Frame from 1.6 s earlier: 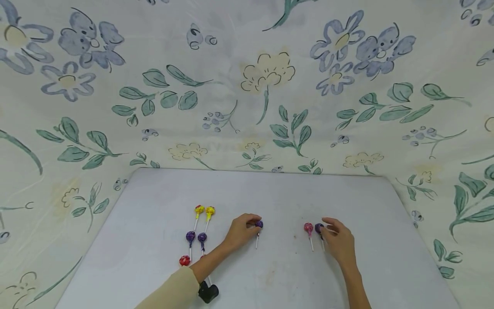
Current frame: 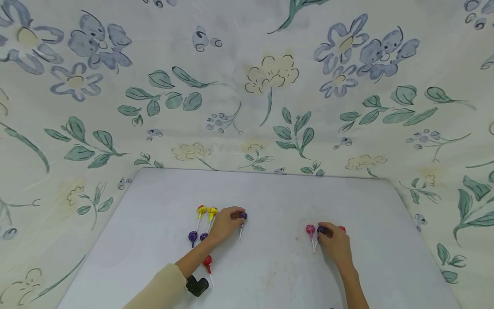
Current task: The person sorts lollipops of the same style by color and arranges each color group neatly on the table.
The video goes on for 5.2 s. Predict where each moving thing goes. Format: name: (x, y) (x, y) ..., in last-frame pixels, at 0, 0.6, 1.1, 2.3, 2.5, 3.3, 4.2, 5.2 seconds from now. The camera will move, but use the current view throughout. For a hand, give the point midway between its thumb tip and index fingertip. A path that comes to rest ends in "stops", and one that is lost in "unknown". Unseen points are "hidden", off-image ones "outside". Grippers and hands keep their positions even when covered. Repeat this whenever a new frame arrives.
purple lollipop: (320, 233) (319, 234) (318, 226) (255, 217) (251, 218) (245, 218) stops
right hand: (306, 228) (306, 228) (304, 220) (243, 212) (238, 212) (232, 212) stops

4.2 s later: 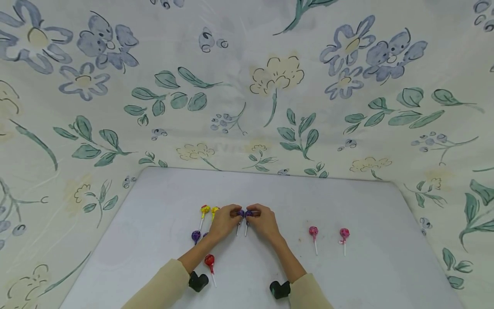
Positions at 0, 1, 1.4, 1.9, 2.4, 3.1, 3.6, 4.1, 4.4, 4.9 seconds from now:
left hand: (229, 210) (230, 210) (229, 205) (243, 208) (260, 214) (280, 225) (291, 229) (297, 226) (300, 225) (302, 226)
right hand: (235, 212) (237, 211) (246, 211) (269, 212) (305, 218) (332, 230) stops

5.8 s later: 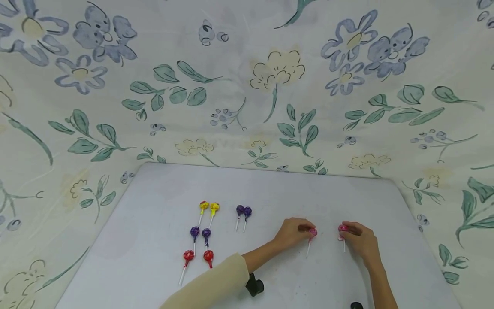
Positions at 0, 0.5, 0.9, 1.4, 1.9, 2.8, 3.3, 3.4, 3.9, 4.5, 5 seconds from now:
pink lollipop: (312, 237) (296, 238) (275, 229) (246, 229) (235, 234) stops
pink lollipop: (342, 232) (342, 232) (343, 232) (343, 232) (343, 232) (336, 232) (303, 229) (294, 229) (262, 236) (247, 237) (246, 237)
left hand: (301, 229) (285, 231) (263, 224) (235, 223) (225, 227) (222, 229) stops
right hand: (328, 227) (328, 227) (328, 227) (328, 226) (328, 227) (322, 225) (288, 222) (280, 223) (248, 229) (234, 231) (232, 231)

